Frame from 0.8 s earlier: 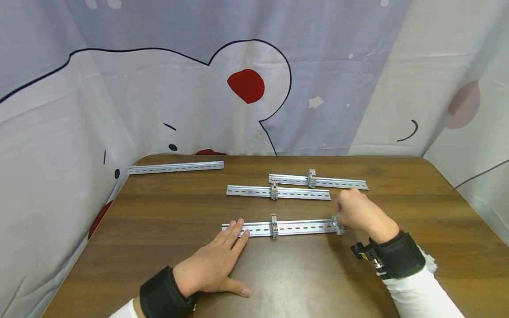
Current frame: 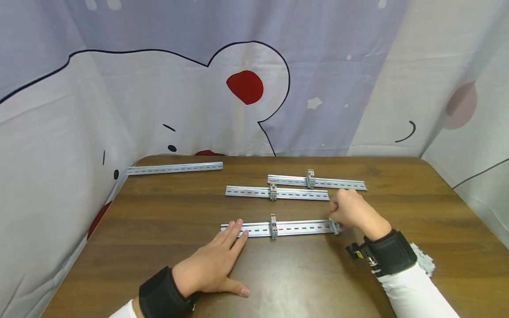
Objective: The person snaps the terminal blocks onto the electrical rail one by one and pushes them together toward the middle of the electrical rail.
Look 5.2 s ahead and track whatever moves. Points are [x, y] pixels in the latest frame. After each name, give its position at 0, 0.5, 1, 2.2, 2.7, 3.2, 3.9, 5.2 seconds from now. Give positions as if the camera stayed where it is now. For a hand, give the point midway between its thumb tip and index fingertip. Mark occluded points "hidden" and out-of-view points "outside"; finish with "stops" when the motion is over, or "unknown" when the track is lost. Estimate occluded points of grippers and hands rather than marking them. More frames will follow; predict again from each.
small grey terminal block: [336, 225] [335, 224] [332, 224] [288, 226] [277, 226] [276, 226] [276, 226] [281, 221]
right hand: [329, 215] [333, 219] [329, 219] [287, 220] [276, 221] [275, 221] [276, 222] [334, 218]

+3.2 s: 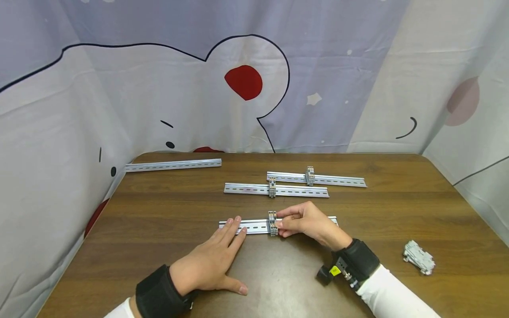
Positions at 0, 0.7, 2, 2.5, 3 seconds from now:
small grey terminal block: [275, 223] [275, 223] [280, 219] [293, 208] hidden
slotted metal rail with terminal blocks: [279, 226] [279, 226] [285, 221] [297, 211] hidden
right hand: [274, 219] [275, 220] [334, 216] [342, 208] unknown

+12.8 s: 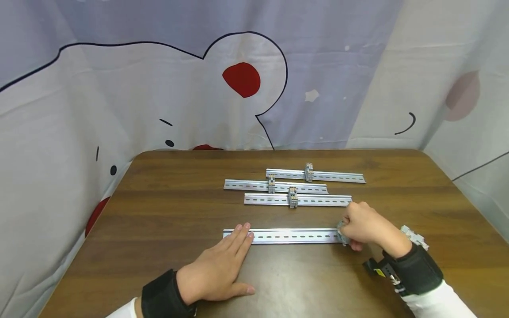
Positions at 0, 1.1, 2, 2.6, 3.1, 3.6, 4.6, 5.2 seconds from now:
small grey terminal block: [343, 233] [323, 233] [287, 234] [283, 233] stops
right hand: [343, 229] [321, 227] [286, 229] [282, 231] [285, 230] [316, 209] [400, 228] [402, 233]

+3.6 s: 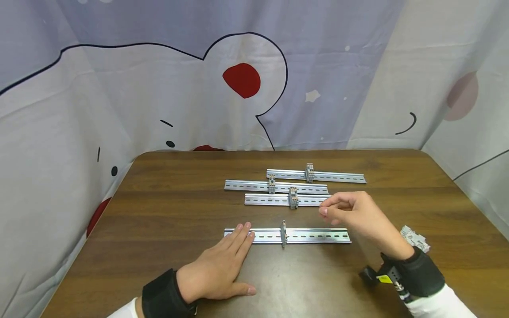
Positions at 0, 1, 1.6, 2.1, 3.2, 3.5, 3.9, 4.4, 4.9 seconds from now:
small grey terminal block: [415, 238] [413, 240] [409, 233] [405, 230] [361, 219] [350, 225] [349, 233] stops
right hand: [316, 210] [402, 228] [404, 234] [399, 227] [356, 219] [349, 225] [347, 231] stops

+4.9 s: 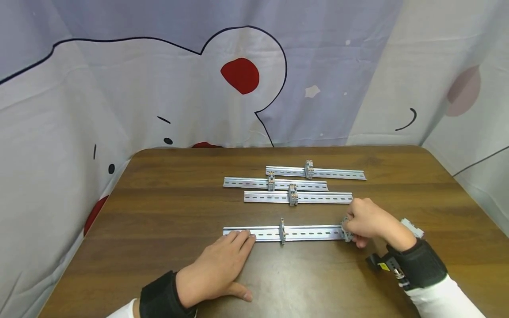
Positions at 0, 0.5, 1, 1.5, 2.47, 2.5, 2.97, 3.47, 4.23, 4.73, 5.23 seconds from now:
small grey terminal block: [346, 230] [346, 230] [344, 229] [322, 230] [290, 231] [289, 231] stops
right hand: [346, 226] [342, 227] [341, 227] [319, 228] [288, 227] [287, 227] [283, 228] [283, 228] [359, 199] unknown

